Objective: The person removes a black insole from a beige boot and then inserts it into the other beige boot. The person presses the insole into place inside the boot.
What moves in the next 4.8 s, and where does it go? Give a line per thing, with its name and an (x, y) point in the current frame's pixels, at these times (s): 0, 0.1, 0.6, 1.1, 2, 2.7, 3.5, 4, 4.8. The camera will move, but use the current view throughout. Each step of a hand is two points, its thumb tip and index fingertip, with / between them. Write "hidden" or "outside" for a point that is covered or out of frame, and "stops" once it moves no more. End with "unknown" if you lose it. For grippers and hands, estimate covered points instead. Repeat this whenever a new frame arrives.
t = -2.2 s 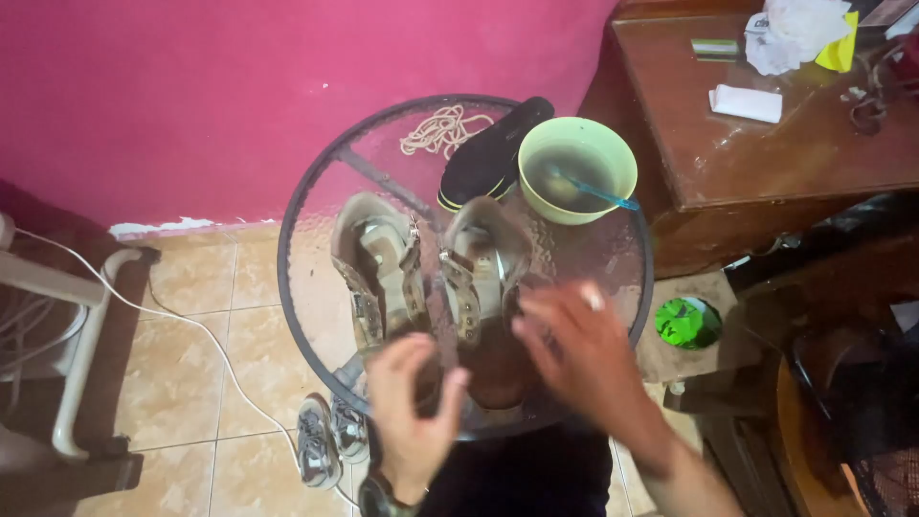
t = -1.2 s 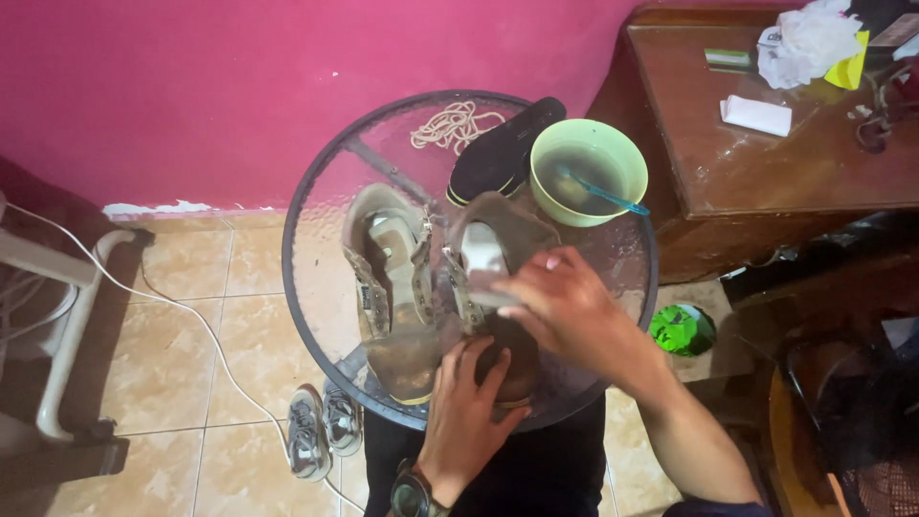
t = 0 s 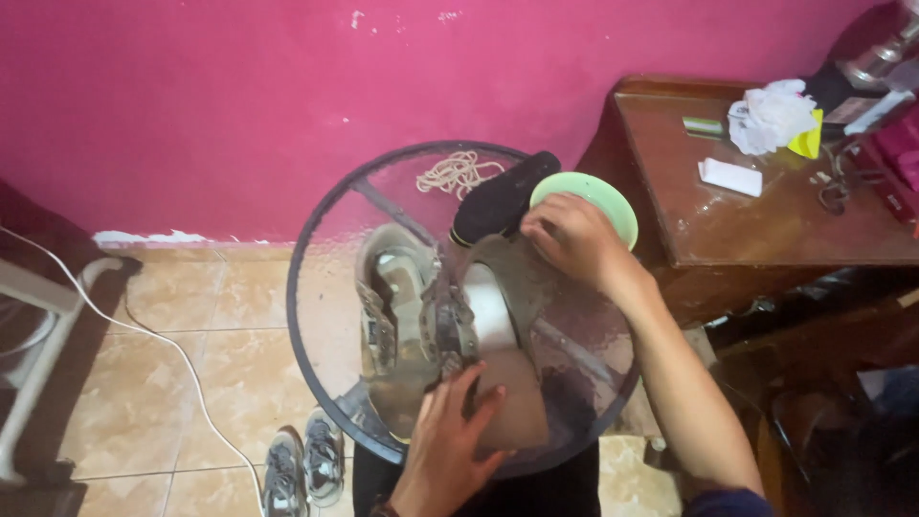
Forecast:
black insole with yellow underside: hidden hidden hidden hidden (460, 202) (460, 202) (479, 141) (527, 100) (591, 231)
black insole with yellow underside: (503, 197) (503, 197) (502, 195) (504, 187) (494, 204) (407, 206) stops
right hand: (526, 226)/(528, 231) (502, 211)/(502, 217) (481, 245)/(463, 210) (469, 235)/(456, 221) (486, 206)/(460, 199) (446, 189)/(429, 186) (472, 195)/(471, 184) (495, 236)/(506, 202) (509, 297)/(506, 298)

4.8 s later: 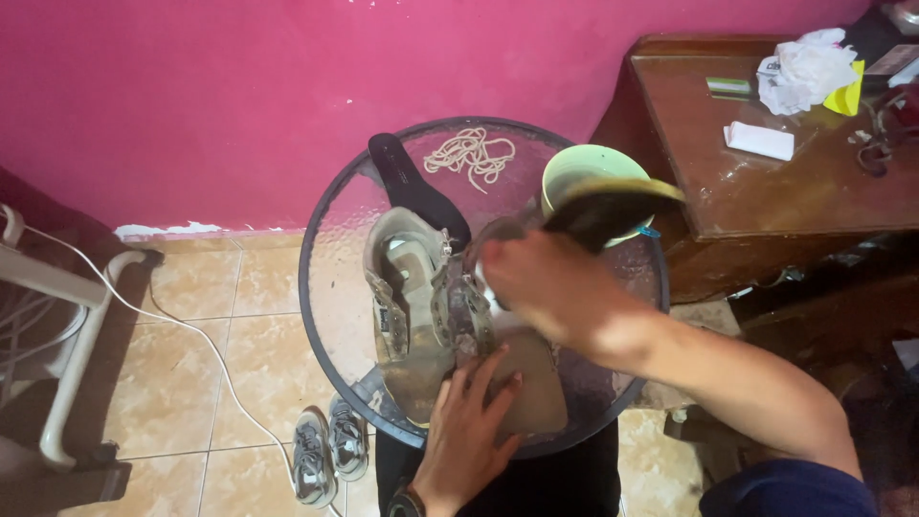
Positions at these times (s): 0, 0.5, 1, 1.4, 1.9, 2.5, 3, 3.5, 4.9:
black insole with yellow underside: (589, 223) (470, 224) (523, 239) (524, 282) (547, 269) (527, 274) (532, 257) (537, 251) (538, 270)
right hand: (516, 283)/(514, 285) (517, 253)/(541, 230) (522, 251)/(506, 236) (543, 253)/(530, 264) (534, 265)/(524, 277) (529, 276)/(510, 280) (522, 263)/(547, 273) (526, 276)/(536, 277) (526, 296)/(554, 308)

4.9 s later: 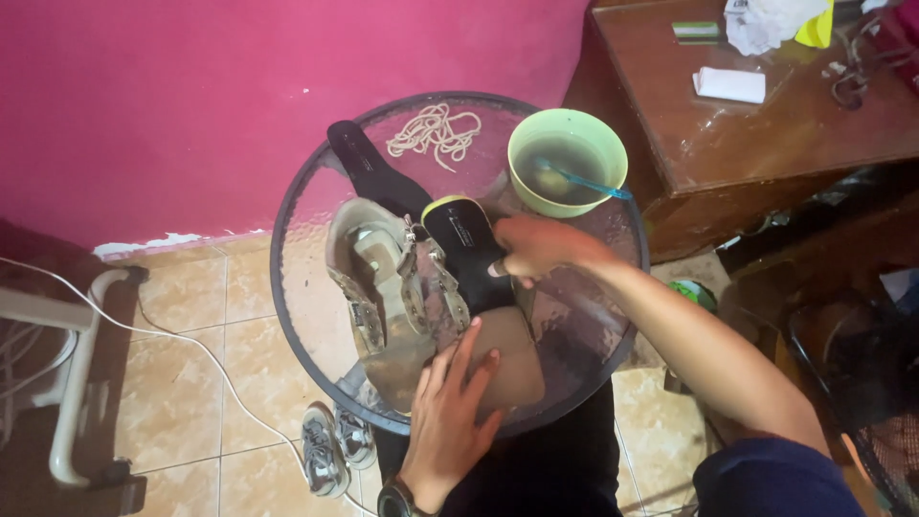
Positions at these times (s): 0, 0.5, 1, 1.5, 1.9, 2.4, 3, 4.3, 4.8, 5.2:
black insole with yellow underside: (470, 251) (469, 253) (465, 253) (465, 258) (473, 269) (478, 267) (514, 205) (479, 197) (470, 176) (464, 200)
left hand: (501, 412)/(494, 359) (503, 411)/(493, 356) (501, 412)/(494, 356) (500, 411)/(494, 354) (501, 410)/(494, 356) (497, 410)/(493, 356) (531, 359)/(422, 294) (508, 306)/(491, 283) (539, 396)/(487, 337) (538, 399)/(485, 336)
right hand: (496, 273)/(524, 282) (501, 276)/(490, 267) (497, 291)/(491, 279) (495, 285)/(500, 290) (500, 277)/(503, 280) (490, 272)/(522, 269) (516, 252)/(529, 248) (483, 253)/(507, 236) (471, 228)/(503, 176) (469, 263)/(499, 214)

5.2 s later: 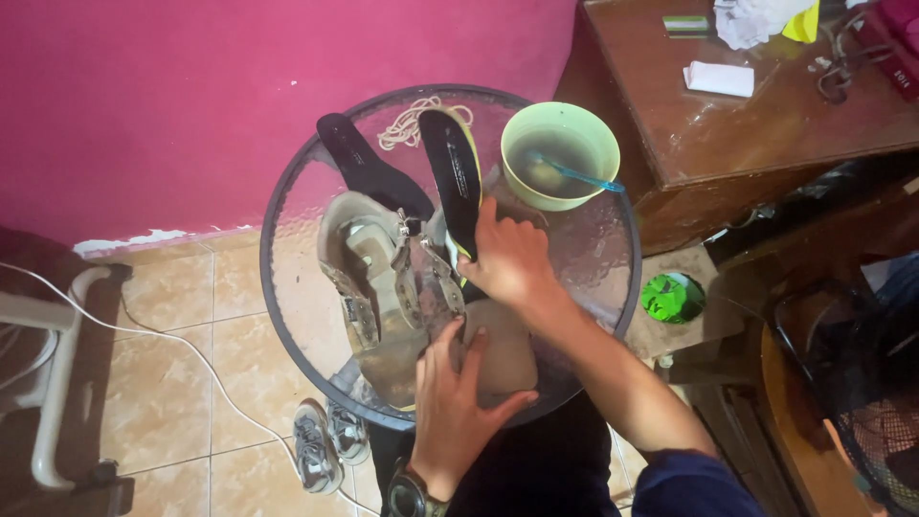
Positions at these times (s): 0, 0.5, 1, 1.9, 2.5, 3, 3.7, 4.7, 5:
beige boot: (482, 302) (480, 300) (481, 300) (480, 297) (485, 300) (488, 295) (486, 293) (500, 284) (499, 284)
black insole with yellow underside: (458, 194) (447, 187) (454, 236) (474, 240) (465, 241) (479, 236) (484, 229) (503, 224) (500, 234)
left hand: (535, 392)/(482, 330) (518, 390)/(484, 334) (515, 395)/(485, 339) (510, 397)/(485, 334) (514, 386)/(486, 335) (519, 384)/(489, 334) (513, 389)/(491, 333) (491, 352)/(514, 294) (485, 357)/(515, 299)
right hand: (464, 258)/(493, 207) (483, 262)/(482, 200) (464, 296)/(466, 234) (504, 279)/(510, 266) (512, 279)/(503, 275) (490, 282)/(508, 286) (510, 279)/(512, 290) (517, 276)/(486, 277) (526, 263)/(475, 256)

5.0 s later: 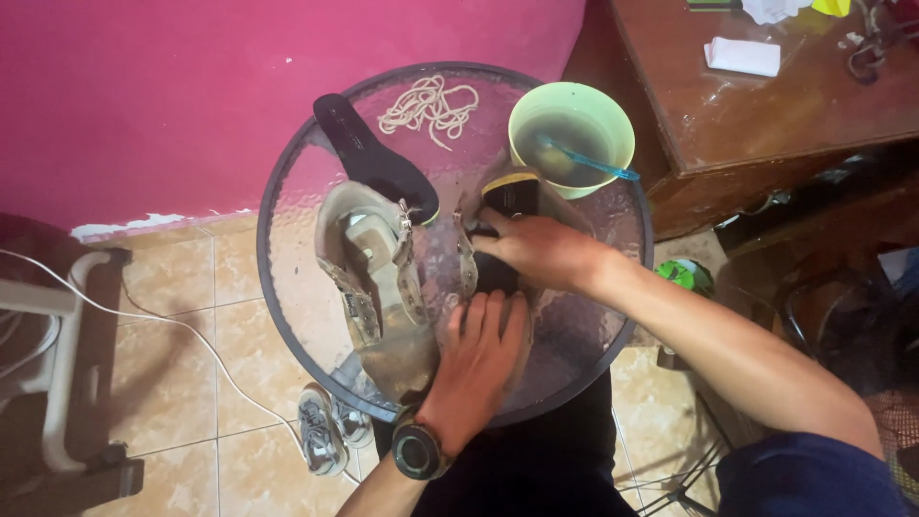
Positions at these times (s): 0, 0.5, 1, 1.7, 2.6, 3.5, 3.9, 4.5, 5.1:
left hand: (487, 355)/(519, 297) (484, 368)/(520, 298) (484, 368)/(519, 301) (480, 365)/(518, 299) (483, 367)/(517, 298) (481, 368)/(519, 300) (502, 376)/(521, 301) (482, 367)/(523, 302) (483, 368)/(521, 301)
right hand: (530, 256)/(477, 249) (504, 273)/(497, 268) (507, 275)/(509, 271) (487, 277)/(492, 268) (520, 271)/(510, 257) (513, 251)/(511, 257) (509, 260)/(513, 266) (505, 264)/(507, 260) (505, 254)/(501, 250)

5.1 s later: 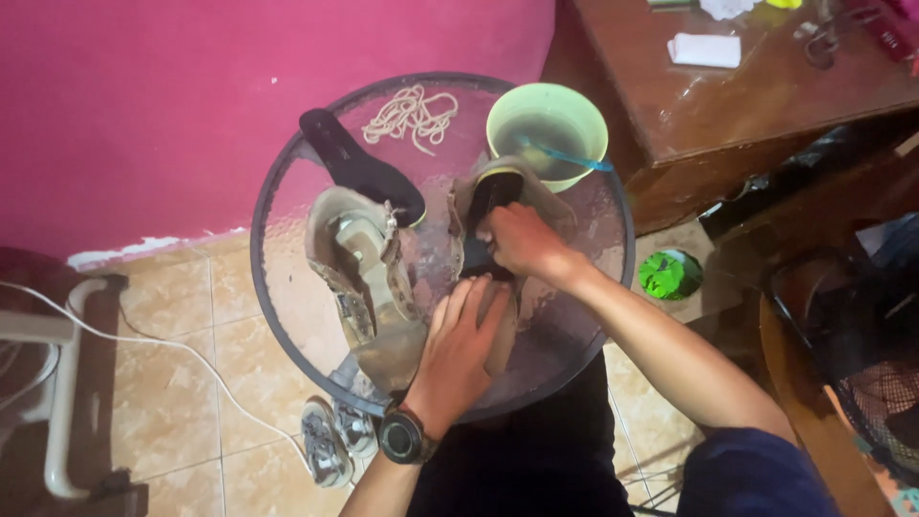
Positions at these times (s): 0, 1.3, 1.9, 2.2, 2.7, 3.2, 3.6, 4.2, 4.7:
beige boot: (491, 273) (490, 264) (491, 264) (492, 265) (489, 266) (491, 268) (489, 265) (492, 267) (507, 289)
black insole with yellow underside: (485, 220) (490, 214) (491, 215) (487, 213) (488, 211) (486, 211) (487, 248) (493, 239) (493, 239)
left hand: (474, 356)/(505, 287) (475, 346)/(506, 284) (467, 349)/(505, 282) (465, 354)/(506, 287) (466, 346)/(507, 281) (469, 349)/(508, 283) (470, 348)/(508, 283) (465, 361)/(505, 294) (508, 407)/(512, 328)
right hand: (490, 246)/(486, 243) (490, 238)/(486, 241) (489, 254)/(490, 252) (481, 267)/(495, 271) (481, 262)/(487, 264) (487, 268)/(486, 283) (482, 254)/(473, 257) (510, 188)/(495, 172) (543, 199)/(550, 218)

